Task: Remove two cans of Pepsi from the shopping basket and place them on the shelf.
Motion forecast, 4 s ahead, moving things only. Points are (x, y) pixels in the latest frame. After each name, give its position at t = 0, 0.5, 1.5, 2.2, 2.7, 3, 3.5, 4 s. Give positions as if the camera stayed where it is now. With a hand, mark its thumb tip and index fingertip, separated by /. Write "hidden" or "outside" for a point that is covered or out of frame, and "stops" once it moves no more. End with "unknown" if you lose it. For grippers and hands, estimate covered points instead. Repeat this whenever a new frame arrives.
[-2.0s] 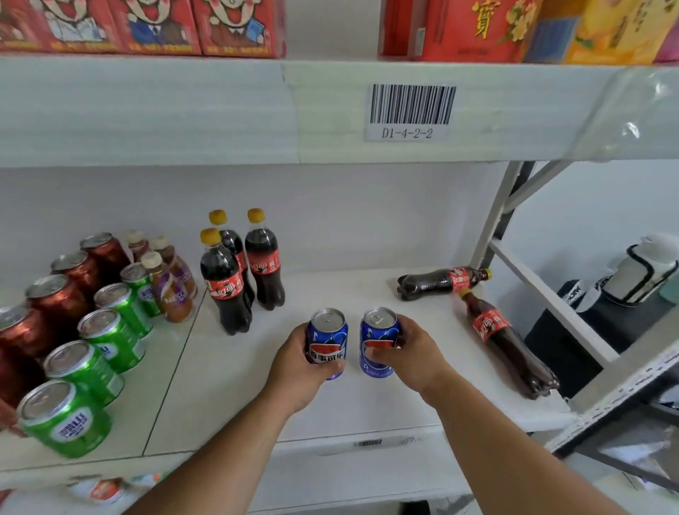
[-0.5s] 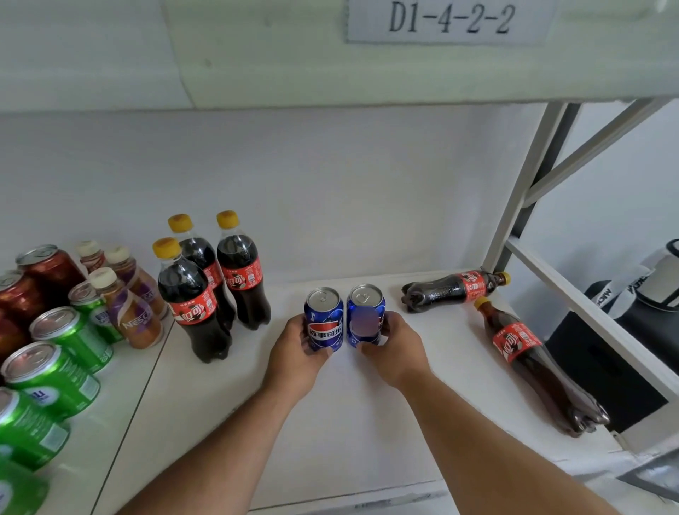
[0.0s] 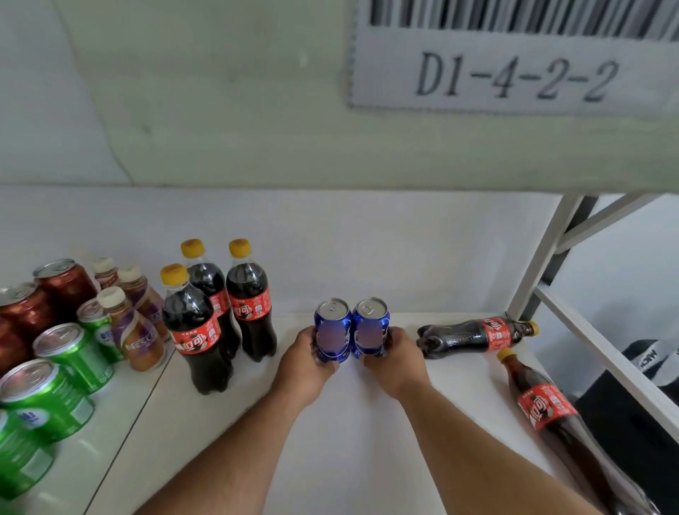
left hand: (339, 365)/(327, 336) (317, 412)/(292, 368) unknown
right hand: (367, 355)/(376, 344) (348, 417)/(376, 389) unknown

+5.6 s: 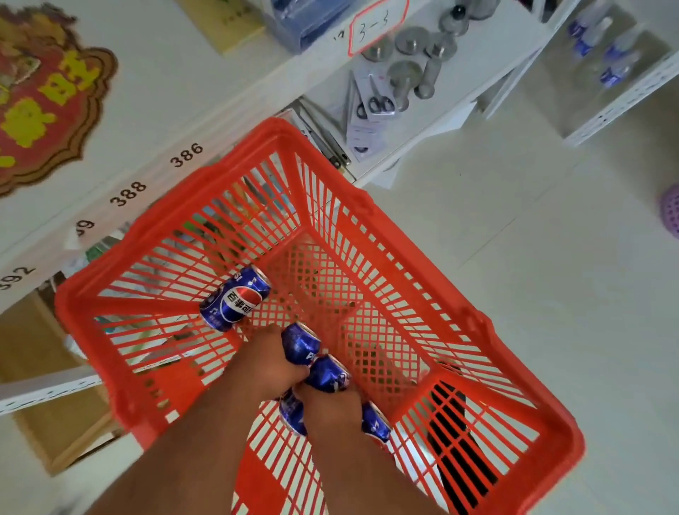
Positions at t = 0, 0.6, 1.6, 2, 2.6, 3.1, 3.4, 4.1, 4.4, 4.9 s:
blue Pepsi can: (296, 346) (586, 360) hidden hidden hidden hidden hidden hidden hidden hidden
blue Pepsi can: (320, 384) outside hidden hidden hidden hidden hidden hidden hidden hidden
left hand: (306, 374)/(301, 353) outside/(621, 243) unknown
right hand: (292, 393)/(302, 394) outside unknown

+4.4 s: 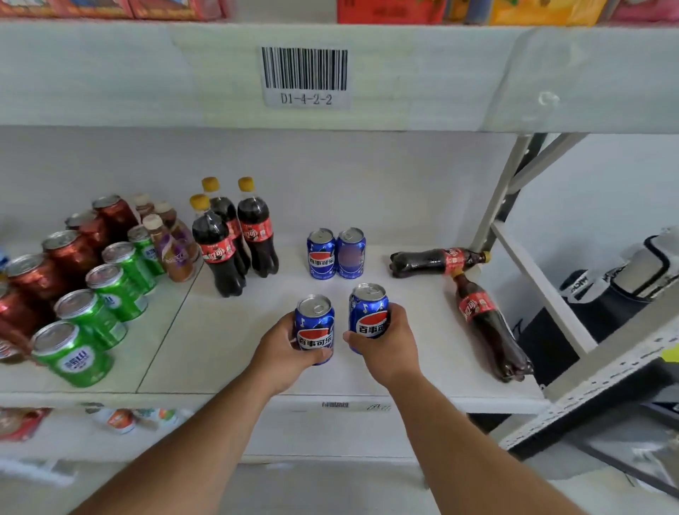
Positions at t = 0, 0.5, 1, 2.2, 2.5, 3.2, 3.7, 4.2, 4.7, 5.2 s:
blue Pepsi can: (314, 328) (317, 301) (317, 302) (323, 277) (322, 275) (326, 273) (326, 273) (326, 273) hidden hidden
blue Pepsi can: (368, 315) (357, 299) (356, 307) (355, 276) (355, 274) (358, 272) (358, 272) (358, 272) hidden hidden
left hand: (330, 355)/(315, 315) (333, 328)/(317, 294) (321, 331)/(310, 300) (328, 300)/(315, 277) (327, 301)/(315, 277) (306, 309)/(285, 284) (237, 372)/(202, 333) outside unknown
right hand: (345, 334)/(375, 307) (339, 321)/(364, 292) (355, 336)/(380, 313) (354, 295)/(362, 289) (353, 292)/(361, 287) (347, 310)/(370, 298) (256, 378)/(271, 327) outside unknown

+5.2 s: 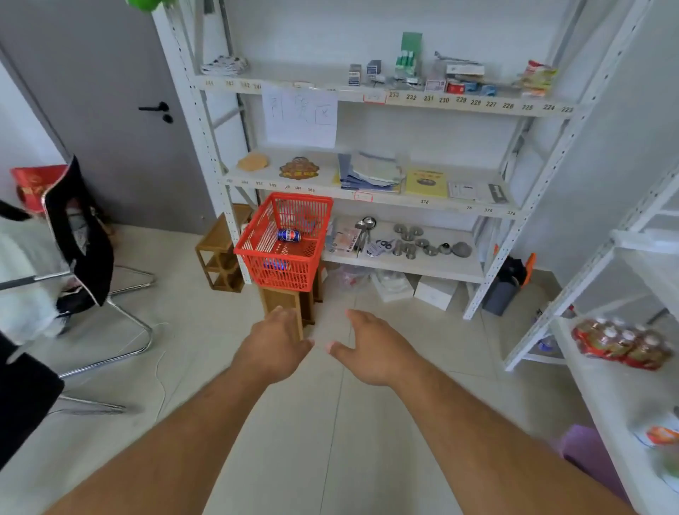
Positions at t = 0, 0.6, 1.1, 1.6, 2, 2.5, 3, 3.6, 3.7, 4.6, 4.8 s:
blue Pepsi can: (290, 235) (290, 235) (290, 235) (290, 235) (290, 235) (290, 235) (294, 235) (293, 244) (293, 241) (320, 178) (331, 191)
blue Pepsi can: (275, 264) (275, 264) (275, 264) (275, 264) (275, 264) (275, 264) (276, 270) (280, 265) (283, 258) (324, 181) (334, 198)
left hand: (316, 336)/(295, 319) (313, 269)/(297, 254) (282, 236)/(283, 228) (266, 212)/(262, 206) (278, 205)/(277, 202) (286, 217)/(289, 214) (288, 237)/(294, 232) (285, 245)/(296, 236) (287, 242)/(297, 235) (319, 175)/(329, 171) (321, 189)/(338, 189)
right hand: (329, 341)/(349, 310) (332, 260)/(342, 251) (298, 228)/(303, 227) (272, 214)/(279, 215) (283, 219)/(292, 226) (292, 241)/(294, 250) (276, 264)/(273, 276) (278, 257)/(278, 266) (281, 251)/(283, 260) (314, 177)/(328, 184) (323, 195)/(340, 201)

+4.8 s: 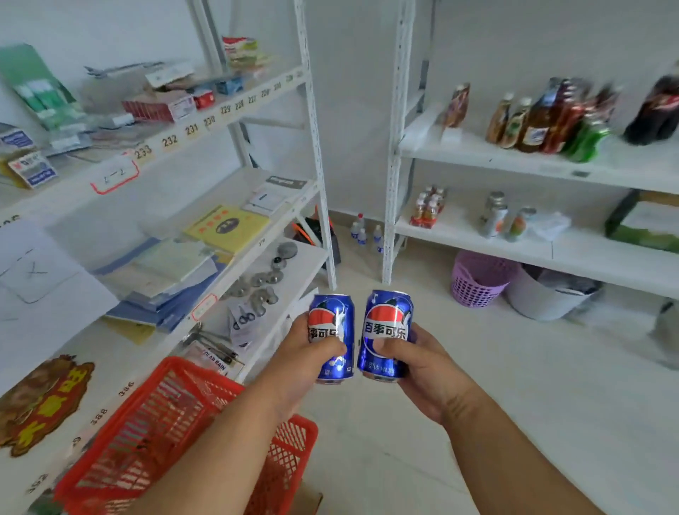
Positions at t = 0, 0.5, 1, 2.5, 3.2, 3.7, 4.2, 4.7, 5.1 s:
blue Pepsi can: (331, 337) (568, 293) outside outside outside outside outside outside outside
blue Pepsi can: (385, 334) outside outside outside outside outside outside outside outside
left hand: (343, 351)/(337, 322) (597, 321)/(575, 267) outside outside outside outside outside outside outside
right hand: (373, 352)/(368, 330) (639, 339)/(650, 308) outside outside outside outside outside outside outside

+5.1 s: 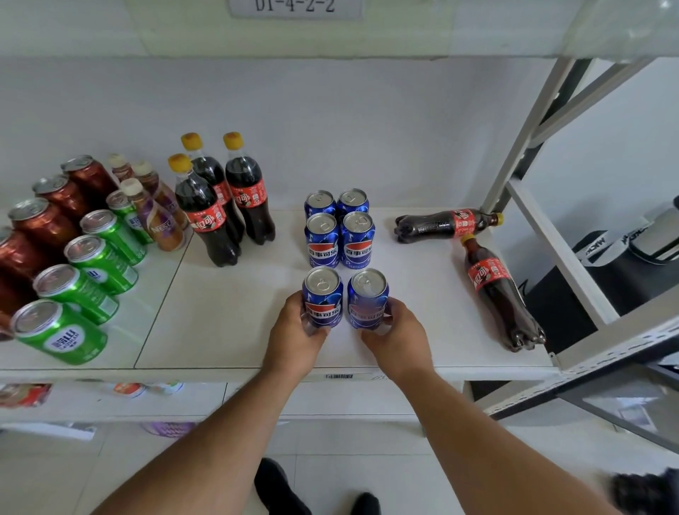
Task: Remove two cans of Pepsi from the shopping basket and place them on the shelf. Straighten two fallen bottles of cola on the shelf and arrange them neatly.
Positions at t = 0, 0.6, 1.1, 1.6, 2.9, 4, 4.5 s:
blue Pepsi can: (323, 297) (325, 276) (324, 268) (323, 268) (324, 256) stops
blue Pepsi can: (367, 298) (364, 274) (363, 267) (363, 267) (361, 259) stops
left hand: (333, 328)/(315, 289) (333, 304)/(315, 272) (332, 299)/(314, 265) (333, 301)/(312, 264) (459, 302)/(454, 266) (447, 241)/(435, 214) (456, 239)/(427, 218)
right hand: (363, 323)/(379, 298) (358, 295)/(372, 280) (357, 290)/(371, 274) (356, 290)/(371, 276) (503, 313)/(518, 308) (489, 299)/(506, 297) (498, 295)/(508, 304)

